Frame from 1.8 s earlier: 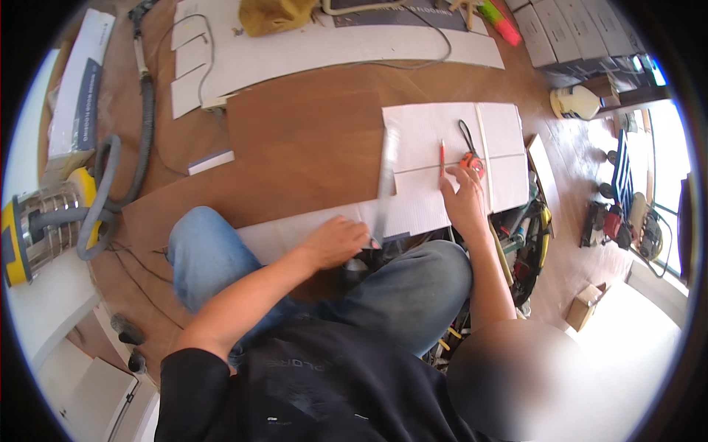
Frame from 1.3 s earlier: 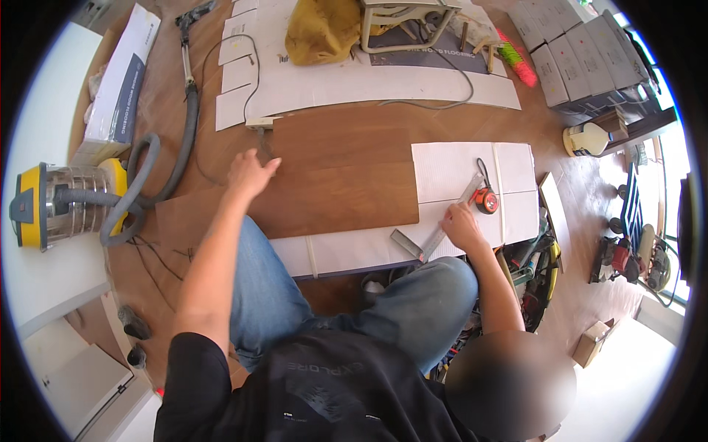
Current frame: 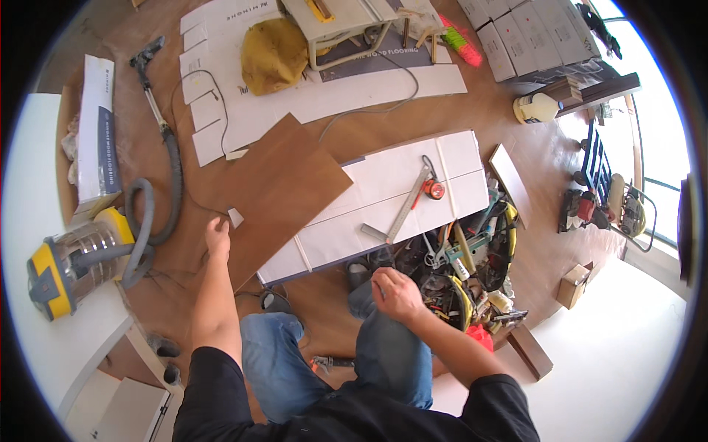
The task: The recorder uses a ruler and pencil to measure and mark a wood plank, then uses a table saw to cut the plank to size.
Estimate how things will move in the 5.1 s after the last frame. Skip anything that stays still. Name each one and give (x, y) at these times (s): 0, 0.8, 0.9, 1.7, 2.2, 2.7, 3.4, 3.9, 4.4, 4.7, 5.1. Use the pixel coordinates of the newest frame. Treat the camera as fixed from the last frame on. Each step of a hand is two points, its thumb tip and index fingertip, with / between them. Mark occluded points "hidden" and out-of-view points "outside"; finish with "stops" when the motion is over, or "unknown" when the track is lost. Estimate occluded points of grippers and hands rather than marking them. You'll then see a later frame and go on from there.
short brown wood plank: (271, 168) (271, 168) (271, 168) (271, 168) (271, 168) (271, 168) (271, 168) (281, 166) (250, 155) (219, 103) (220, 20)
dark wood offcut: (322, 9) (322, 9) (322, 9) (334, 12) (427, 14) hidden hidden hidden hidden hidden hidden
left hand: (235, 220)/(229, 221) (380, 274)/(357, 275) (420, 170)/(396, 185) (341, 132)/(346, 140) (277, 146)/(274, 150) (286, 142)/(288, 152) (289, 181)/(275, 198) (296, 185)/(284, 209) (298, 185)/(285, 207) (277, 178)/(269, 190) (245, 34)/(230, 30)
right hand: (378, 285)/(379, 281) (460, 295)/(462, 299) (485, 231)/(489, 241) (340, 27)/(355, 26) (431, 9)/(435, 8) outside (386, 0)/(375, 4) (286, 142)/(288, 133) (259, 123)/(268, 109) (250, 79)/(265, 70) outside

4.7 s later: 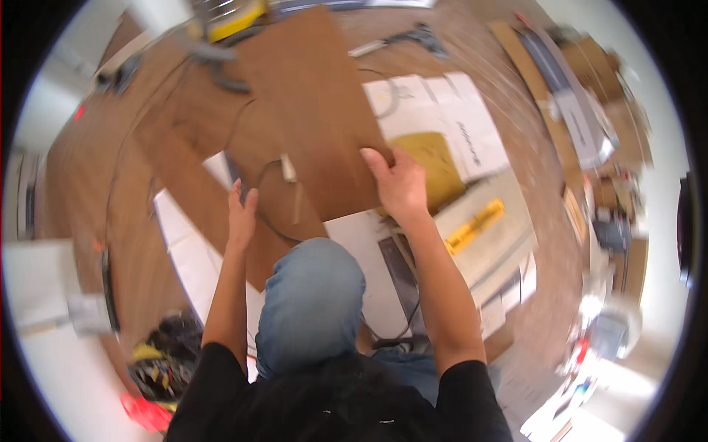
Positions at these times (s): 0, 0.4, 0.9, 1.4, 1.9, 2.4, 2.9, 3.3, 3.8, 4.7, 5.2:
short brown wood plank: (315, 113) (451, 95) (492, 140) (489, 156) stops
left hand: (250, 194)/(240, 183) (429, 135)/(437, 113) (483, 166)/(483, 156) (481, 170)/(477, 164) (480, 175)/(475, 168) (479, 176)/(475, 168) stops
right hand: (360, 150)/(379, 166) (533, 235)/(545, 231) (483, 275)/(495, 288) stops

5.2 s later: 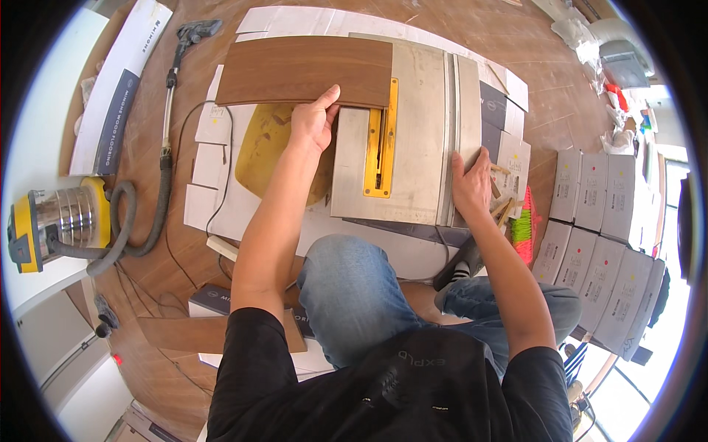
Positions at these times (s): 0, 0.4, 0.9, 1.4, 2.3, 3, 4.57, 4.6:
short brown wood plank: (305, 70) (306, 71) (305, 75) (305, 79) (304, 87) (302, 96) (300, 124) (300, 124)
left hand: (337, 88)/(331, 85) (337, 90)/(330, 86) (336, 93)/(330, 89) (335, 98)/(329, 94) (333, 109)/(327, 103) (331, 119)/(325, 112) (326, 150)/(321, 141) (326, 151)/(321, 142)

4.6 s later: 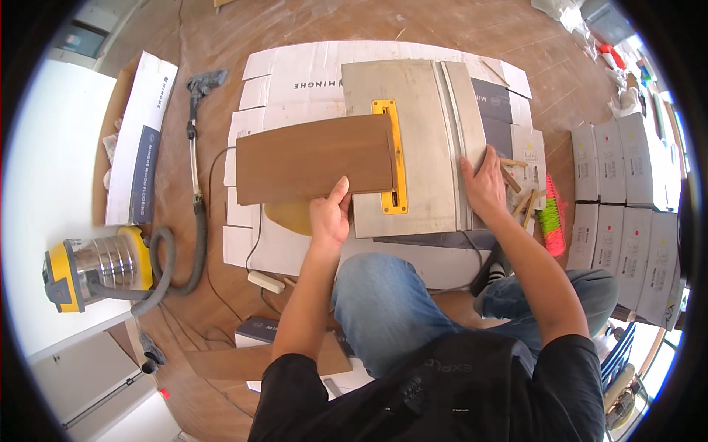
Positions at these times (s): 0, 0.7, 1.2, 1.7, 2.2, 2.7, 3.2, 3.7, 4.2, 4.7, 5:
short brown wood plank: (314, 158) (315, 165) (314, 171) (315, 174) (313, 173) (317, 186) (227, 320) (258, 425) (305, 401) (300, 391) (288, 398)
thin wood strip: hidden hidden hidden hidden (400, 176) (400, 176) (400, 176) (400, 176) (432, 171) (497, 208) (497, 208)
left hand: (342, 180)/(337, 171) (342, 188)/(335, 179) (342, 195)/(335, 185) (343, 197)/(335, 188) (341, 198)/(334, 188) (344, 209)/(338, 199) (267, 314)/(254, 301) (266, 425)/(271, 414) (314, 402)/(319, 399) (286, 373)/(284, 377) (276, 354)/(279, 361)
right hand: (464, 159)/(490, 147) (464, 160)/(489, 148) (463, 160)/(490, 148) (464, 160)/(489, 149) (463, 159)/(488, 147) (464, 160)/(489, 147) (395, 203)/(415, 189) (514, 153)/(522, 155) (463, 162)/(470, 148) (493, 154)/(491, 157) (494, 136)/(493, 140)

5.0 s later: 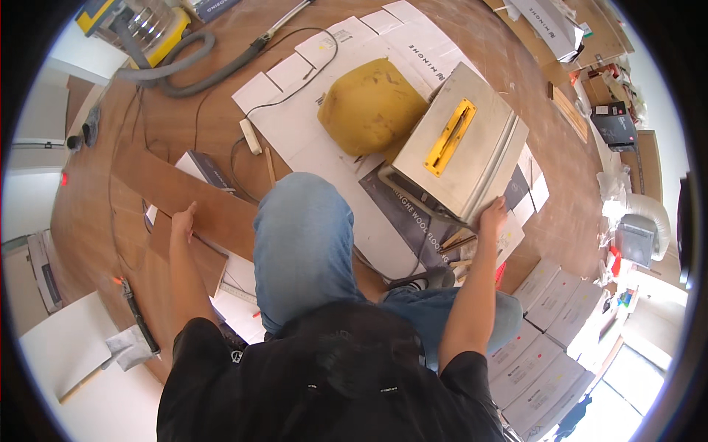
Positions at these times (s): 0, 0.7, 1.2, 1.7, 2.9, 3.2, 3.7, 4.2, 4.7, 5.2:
long brown wood plank: (190, 201) (194, 199) (180, 199) (194, 185) (373, 34) (387, 42) (393, 43) (398, 46) (387, 46) (386, 47)
left hand: (197, 203)/(191, 213) (202, 190)/(178, 209) (205, 192)/(180, 218) (191, 183)/(188, 188) (336, 36)/(337, 32) (352, 45)/(352, 41) stops
right hand: (502, 197)/(497, 201) (503, 195)/(499, 199) (501, 198)/(500, 198) (496, 209)/(499, 212) (426, 74)/(442, 61) (432, 82)/(448, 71) (433, 87)/(451, 75) (432, 89)/(451, 78) unknown

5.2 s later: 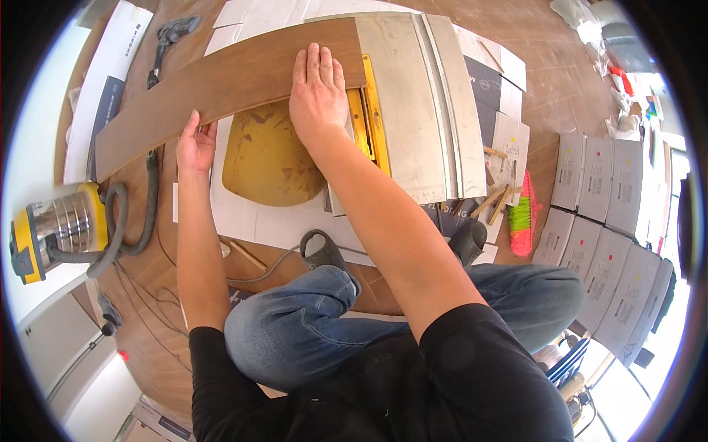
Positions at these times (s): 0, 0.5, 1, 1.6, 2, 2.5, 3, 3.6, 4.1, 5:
long brown wood plank: (221, 83) (222, 83) (221, 86) (220, 91) (221, 96) (221, 102) (225, 106) (224, 115) (225, 122) (224, 134)
left hand: (195, 113)/(194, 105) (195, 114)/(194, 107) (195, 116)/(195, 108) (196, 120)/(195, 112) (197, 126)/(196, 117) (197, 134)/(197, 124) (196, 141)/(198, 131) (198, 148)/(200, 137) (199, 155)/(199, 144) (200, 168)/(199, 156)

